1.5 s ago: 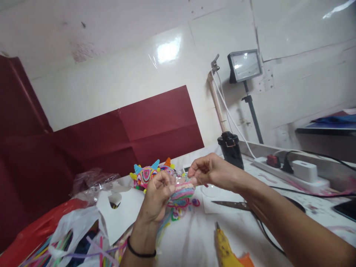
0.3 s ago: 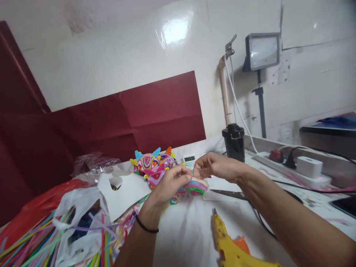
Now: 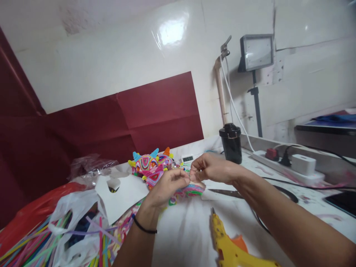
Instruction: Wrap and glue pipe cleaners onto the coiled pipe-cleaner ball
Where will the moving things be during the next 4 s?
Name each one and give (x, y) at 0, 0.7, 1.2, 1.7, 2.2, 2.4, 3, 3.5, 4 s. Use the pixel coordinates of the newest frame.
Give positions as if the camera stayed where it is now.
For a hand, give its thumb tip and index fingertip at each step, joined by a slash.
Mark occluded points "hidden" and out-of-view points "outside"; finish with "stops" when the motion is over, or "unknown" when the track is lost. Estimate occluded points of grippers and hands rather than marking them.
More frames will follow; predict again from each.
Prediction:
coiled multicolor pipe-cleaner ball: (192, 187) (186, 176) (185, 175) (185, 175) (184, 176) (184, 176) (186, 176) stops
left hand: (190, 181)/(188, 183) (182, 173)/(181, 176) (180, 172)/(179, 175) (179, 171)/(178, 175) (179, 171)/(177, 174) (180, 172)/(177, 174) (180, 173)/(177, 174) (179, 171)/(176, 174) (184, 168)/(176, 174)
right hand: (197, 180)/(196, 182) (190, 168)/(193, 170) (191, 172)/(195, 172) (194, 170)/(192, 172) (193, 172)/(192, 172) (194, 173)/(194, 169) (196, 173)/(198, 164) (195, 171)/(195, 162) (195, 171)/(194, 162)

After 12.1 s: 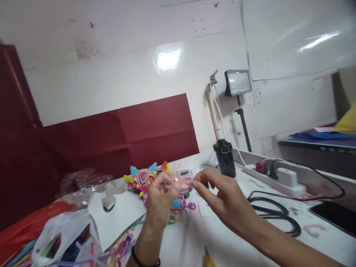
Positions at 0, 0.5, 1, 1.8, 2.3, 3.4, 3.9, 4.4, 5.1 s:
coiled multicolor pipe-cleaner ball: (183, 185) (184, 185) (184, 187) (186, 192) (191, 195) (191, 200) (191, 201) (193, 203) (174, 189)
left hand: (180, 183)/(173, 189) (181, 184)/(173, 189) (182, 185)/(174, 190) (184, 183)/(174, 190) (185, 183)/(180, 187) (189, 191)/(184, 191) (190, 191)/(185, 192) (192, 194)/(185, 194) (169, 181)/(167, 181)
right hand: (195, 181)/(199, 193) (193, 178)/(197, 190) (192, 182)/(200, 185) (196, 187)/(192, 168) (200, 188)/(196, 171) (196, 193)/(192, 176) (197, 193)/(192, 173) (199, 194)/(192, 175) (226, 228)/(215, 223)

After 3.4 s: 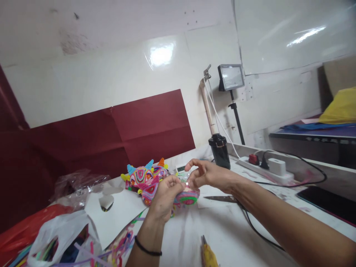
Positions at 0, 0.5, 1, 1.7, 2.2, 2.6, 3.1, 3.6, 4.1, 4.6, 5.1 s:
coiled multicolor pipe-cleaner ball: (187, 194) (189, 195) (191, 197) (173, 184) (171, 201) (196, 218) (203, 226) (204, 215) (203, 214) (199, 221) (202, 215)
left hand: (186, 186)/(181, 186) (187, 186)/(182, 187) (188, 188)/(182, 188) (166, 178)/(164, 177) (163, 192)/(167, 191) (181, 207)/(189, 205) (188, 215)/(201, 214) (188, 205)/(194, 202) (208, 218)/(198, 202) (205, 227)/(198, 209) (187, 213)/(187, 211)
right hand: (193, 187)/(188, 171) (193, 187)/(188, 168) (195, 187)/(188, 170) (222, 218)/(211, 214) (218, 233)/(213, 233) (210, 226)/(203, 206) (212, 235)/(206, 204) (216, 224)/(209, 197) (215, 225)/(210, 198) (212, 233)/(208, 203) (217, 213)/(212, 198)

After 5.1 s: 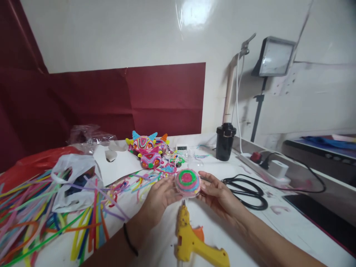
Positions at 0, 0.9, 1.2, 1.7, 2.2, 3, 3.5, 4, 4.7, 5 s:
coiled multicolor pipe-cleaner ball: (187, 182) (188, 177) (187, 178) (178, 190) (167, 182) (170, 190) stops
left hand: (174, 179)/(175, 178) (177, 186)/(177, 180) (181, 189)/(179, 179) (182, 188)/(182, 185) (177, 196)/(169, 172) (166, 206)/(173, 177) (126, 186)/(124, 194) (126, 196)/(129, 200) (130, 187)/(131, 189) (147, 179)/(149, 179)
right hand: (200, 185)/(200, 174) (201, 186)/(203, 171) (198, 188)/(203, 173) (195, 201)/(191, 183) (197, 197)/(194, 179) (198, 198)/(193, 180) (198, 200)/(192, 203) unknown

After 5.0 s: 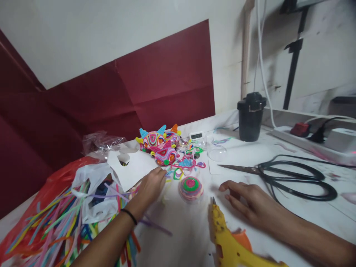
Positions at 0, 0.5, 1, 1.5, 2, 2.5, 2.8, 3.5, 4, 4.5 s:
pale pink pipe cleaner: hidden hidden hidden hidden hidden (180, 141) (179, 150) (180, 156) (177, 155) (174, 157)
blue and pink curly pipe-cleaner ornament: (186, 163) (186, 163) (177, 166) (179, 164) (180, 163) (181, 161) (177, 165) (175, 168) (170, 170) (170, 170)
left hand: (165, 178)/(167, 177) (164, 173)/(166, 174) (158, 174)/(161, 169) (191, 164)/(189, 167) (177, 141)/(179, 147) (178, 144)/(182, 149) (176, 154)/(177, 159) (173, 161)/(176, 162) (172, 157)/(172, 166) (161, 154)/(162, 162)
right hand: (226, 194)/(219, 193) (228, 192)/(219, 191) (229, 192)/(219, 192) (230, 191)/(221, 192) (228, 185)/(224, 191) (182, 142)/(180, 140) (185, 147)/(185, 151) (187, 155)/(186, 158) (182, 158)/(187, 164) (186, 159)/(193, 168)

